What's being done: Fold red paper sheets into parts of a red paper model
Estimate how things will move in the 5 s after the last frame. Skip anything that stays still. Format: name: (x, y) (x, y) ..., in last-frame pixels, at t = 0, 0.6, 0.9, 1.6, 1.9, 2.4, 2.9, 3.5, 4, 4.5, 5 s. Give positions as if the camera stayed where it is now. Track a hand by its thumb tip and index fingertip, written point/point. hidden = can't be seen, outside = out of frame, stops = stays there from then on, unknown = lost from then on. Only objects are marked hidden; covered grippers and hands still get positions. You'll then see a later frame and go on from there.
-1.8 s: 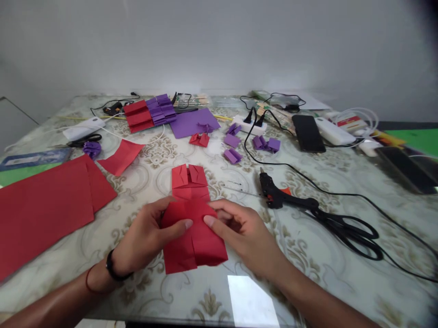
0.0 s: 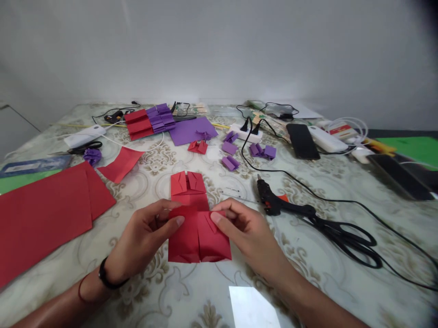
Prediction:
folded red paper piece: (198, 236) (202, 263) (203, 262) (203, 254) (203, 250) (201, 258) (192, 221) (190, 210) stops
left hand: (185, 217)/(186, 214) (192, 231)/(200, 231) (192, 233)/(201, 226) (190, 236)/(192, 234) (193, 232)/(197, 229) (193, 236)/(201, 240) (177, 206)/(178, 211) (187, 218)/(188, 202) (181, 214)/(189, 209) (181, 215)/(185, 215) (163, 218)/(165, 219)
right hand: (209, 213)/(211, 220) (204, 239)/(197, 227) (198, 239)/(196, 230) (204, 232)/(196, 226) (201, 230)/(200, 236) (198, 235)/(196, 243) (207, 219)/(199, 196) (201, 212)/(199, 206) (201, 211)/(190, 206) (198, 214)/(195, 214) (211, 208)/(212, 215)

